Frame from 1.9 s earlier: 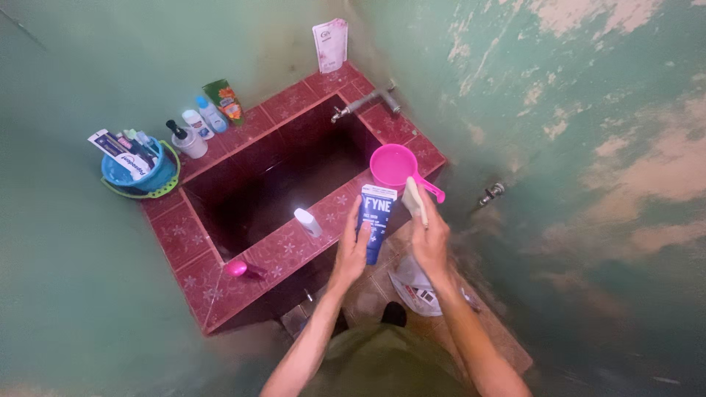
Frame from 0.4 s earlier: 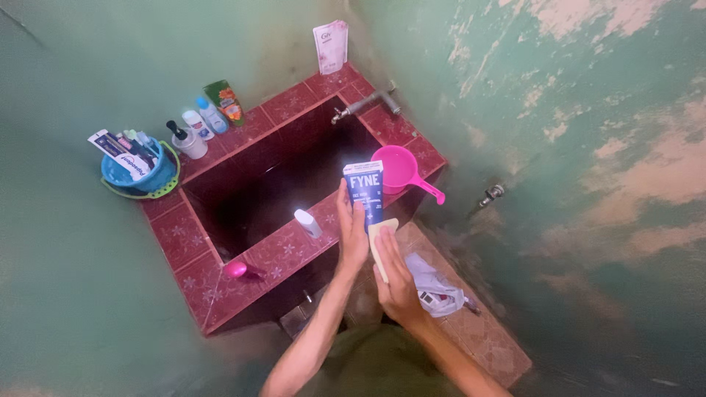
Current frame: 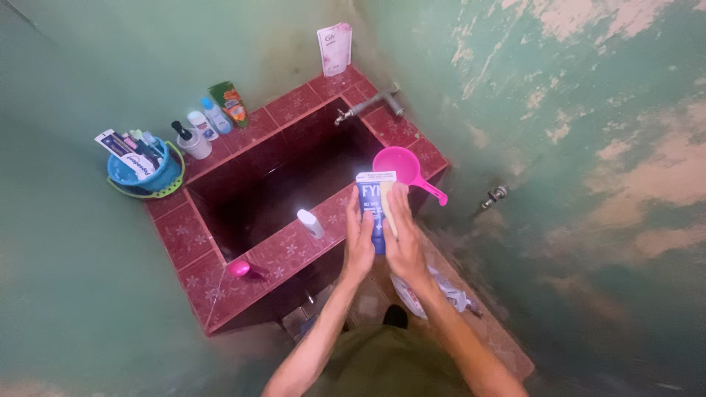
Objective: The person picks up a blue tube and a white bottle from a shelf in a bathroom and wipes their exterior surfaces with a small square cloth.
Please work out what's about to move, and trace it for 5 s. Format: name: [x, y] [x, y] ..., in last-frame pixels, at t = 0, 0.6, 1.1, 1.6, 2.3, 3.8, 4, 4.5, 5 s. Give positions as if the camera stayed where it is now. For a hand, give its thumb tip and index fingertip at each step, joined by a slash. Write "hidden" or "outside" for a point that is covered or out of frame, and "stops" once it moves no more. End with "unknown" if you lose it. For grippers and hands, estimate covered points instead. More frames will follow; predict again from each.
blue FYNE tube: [375, 212] [372, 212] [374, 221] [375, 228] [368, 226] [387, 233] [395, 219] [392, 214] [407, 206]
small pale yellow square cloth: [389, 207] [385, 232] [415, 197] [387, 215] [381, 208] [381, 199] [357, 196] [366, 207] [391, 210]
left hand: [367, 212]/[357, 188] [361, 212]/[352, 190] [366, 220]/[354, 198] [370, 227]/[361, 203] [373, 225]/[366, 201] [375, 209]/[369, 205] [356, 204]/[349, 194] [385, 213]/[369, 191] [401, 224]/[392, 191]
right hand: [387, 220]/[392, 191] [383, 248]/[384, 217] [419, 207]/[421, 180] [384, 234]/[379, 210] [375, 231]/[374, 203] [381, 241]/[401, 212] [393, 234]/[410, 207] [394, 226]/[411, 202] [415, 212]/[420, 194]

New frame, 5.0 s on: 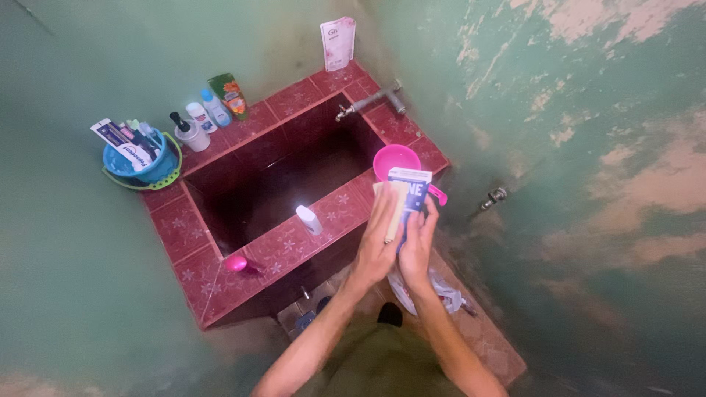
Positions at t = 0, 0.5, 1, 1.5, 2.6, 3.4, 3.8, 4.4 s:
blue FYNE tube: [408, 206] [414, 199] [413, 200] [400, 212] [404, 209] [406, 217] [409, 207] [394, 214]
small pale yellow square cloth: [392, 210] [374, 212] [399, 229] [382, 199] [391, 213] [392, 206] [397, 242] [376, 211]
left hand: [402, 223]/[393, 190] [376, 222]/[374, 197] [406, 248]/[403, 213] [390, 209]/[378, 176] [401, 226]/[388, 187] [405, 226]/[406, 190] [402, 264]/[409, 235] [378, 217]/[369, 188]
right hand: [416, 212]/[421, 194] [427, 203]/[424, 189] [424, 206]/[422, 190] [411, 214]/[407, 197] [421, 209]/[416, 190] [415, 211]/[408, 197] [429, 203]/[421, 190] [405, 212]/[398, 200]

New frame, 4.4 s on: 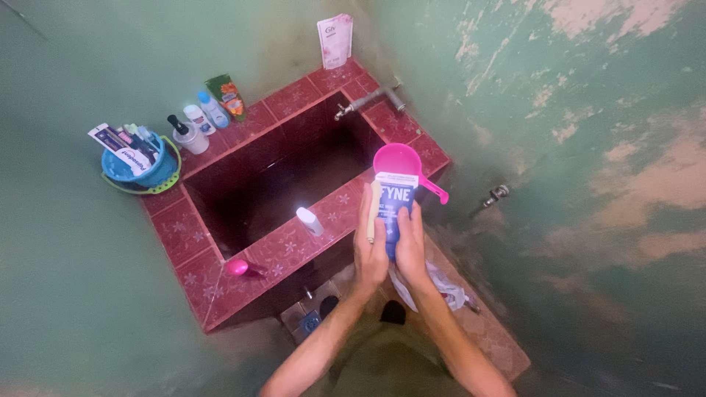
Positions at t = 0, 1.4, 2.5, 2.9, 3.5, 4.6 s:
blue FYNE tube: [394, 213] [398, 212] [390, 222] [394, 226] [391, 239] [395, 225]
small pale yellow square cloth: [375, 211] [385, 222] [362, 191] [375, 209] [389, 209] [377, 224]
left hand: [377, 217]/[368, 188] [392, 235]/[382, 203] [363, 198]/[362, 174] [379, 233]/[387, 194] [383, 236]/[402, 201] [381, 243]/[387, 211]
right hand: [404, 211]/[398, 199] [406, 210]/[412, 188] [396, 220]/[403, 196] [396, 221]/[405, 197] [392, 231]/[397, 206] [402, 221]/[407, 199]

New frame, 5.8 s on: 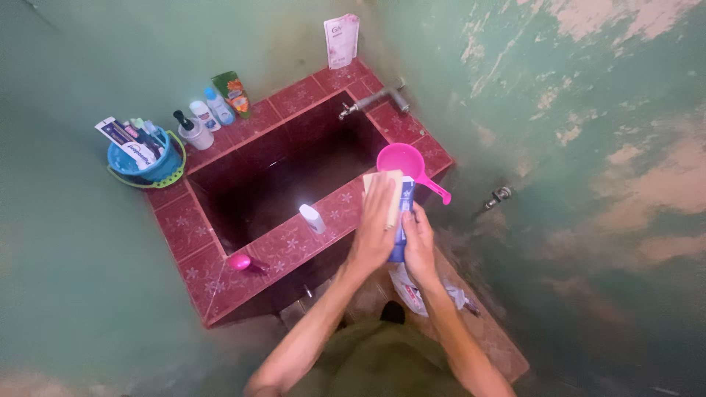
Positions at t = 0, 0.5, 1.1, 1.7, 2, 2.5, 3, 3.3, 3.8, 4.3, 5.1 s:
blue FYNE tube: [402, 218] [398, 215] [406, 216] [402, 208] [399, 212] [406, 197] [404, 210] [396, 223] [401, 217] [405, 216] [391, 230]
small pale yellow square cloth: [385, 196] [381, 219] [389, 207] [371, 217] [384, 207] [395, 234] [393, 211] [379, 190] [389, 217] [365, 209] [374, 211]
left hand: [395, 209]/[390, 175] [378, 228]/[381, 201] [401, 225]/[397, 191] [368, 223]/[366, 198] [393, 217]/[378, 185] [406, 251]/[400, 216] [401, 223]/[384, 190] [386, 197]/[371, 171] [396, 229]/[382, 194] [364, 216]/[367, 195] [377, 221]/[386, 198]
right hand: [407, 214]/[401, 200] [412, 210]/[403, 199] [409, 210]/[400, 199] [419, 204]/[407, 196] [410, 210]/[402, 199] [423, 197]/[412, 189] [415, 206]/[403, 194] [407, 219]/[399, 207] [413, 212]/[421, 188] [421, 211]/[429, 189] [405, 222]/[408, 199]

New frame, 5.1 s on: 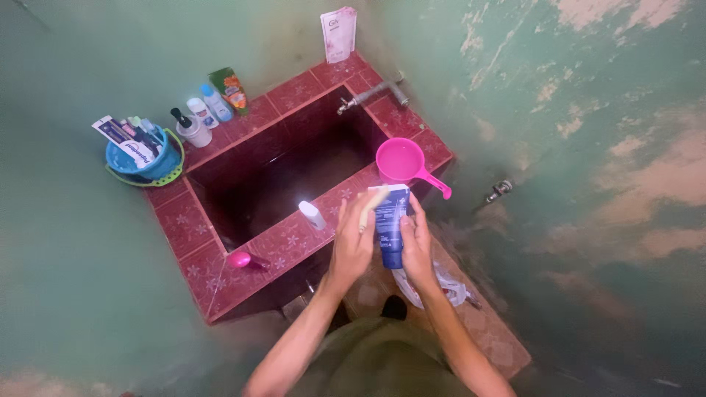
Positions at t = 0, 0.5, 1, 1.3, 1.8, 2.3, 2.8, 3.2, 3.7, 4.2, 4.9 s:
blue FYNE tube: [390, 225] [395, 231] [390, 227] [389, 228] [393, 232] [396, 224] [400, 222] [405, 207] [407, 217] [414, 197] [394, 225]
small pale yellow square cloth: [372, 206] [387, 202] [376, 201] [359, 193] [386, 203] [363, 202] [385, 217] [376, 228] [392, 208] [396, 249] [381, 195]
left hand: [376, 216]/[384, 193] [389, 226]/[402, 192] [366, 220]/[380, 192] [361, 205]/[358, 177] [382, 228]/[395, 195] [359, 211]/[361, 185] [389, 243]/[393, 202] [375, 236]/[373, 208] [401, 228]/[398, 194] [397, 267]/[399, 235] [391, 214]/[391, 179]
right hand: [404, 217]/[408, 194] [404, 220]/[408, 196] [404, 219]/[408, 194] [403, 221]/[408, 198] [403, 221]/[409, 198] [410, 218]/[417, 194] [406, 214]/[412, 190] [420, 200]/[428, 180] [409, 210]/[416, 187] [431, 192]/[440, 173] [401, 216]/[408, 192]

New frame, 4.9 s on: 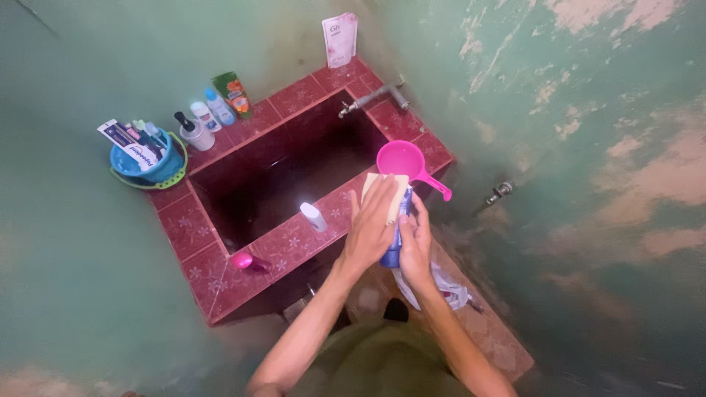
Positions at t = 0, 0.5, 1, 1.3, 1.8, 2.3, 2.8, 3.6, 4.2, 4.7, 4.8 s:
blue FYNE tube: [397, 226] [396, 225] [385, 231] [379, 233] [381, 231] [383, 229] [383, 229] [383, 231] [378, 218] [366, 204] [368, 204]
small pale yellow square cloth: [385, 196] [381, 201] [382, 223] [374, 225] [416, 219] [402, 213] [405, 210] [403, 209] [398, 214] [386, 251] [387, 246]
left hand: [394, 215]/[395, 181] [383, 213]/[385, 185] [363, 217]/[356, 194] [359, 219]/[352, 196] [367, 218]/[362, 195] [381, 222]/[360, 192] [380, 223]/[360, 192] [380, 228]/[366, 196] [373, 216]/[357, 188] [358, 203]/[341, 177] [361, 203]/[342, 177]
right hand: [404, 217]/[412, 193] [404, 217]/[410, 195] [400, 219]/[404, 208] [393, 225]/[394, 219] [426, 223]/[428, 221] [410, 233]/[404, 207] [410, 238]/[401, 205] [403, 235]/[393, 200] [395, 236]/[395, 204] [388, 277]/[380, 242] [388, 270]/[381, 234]

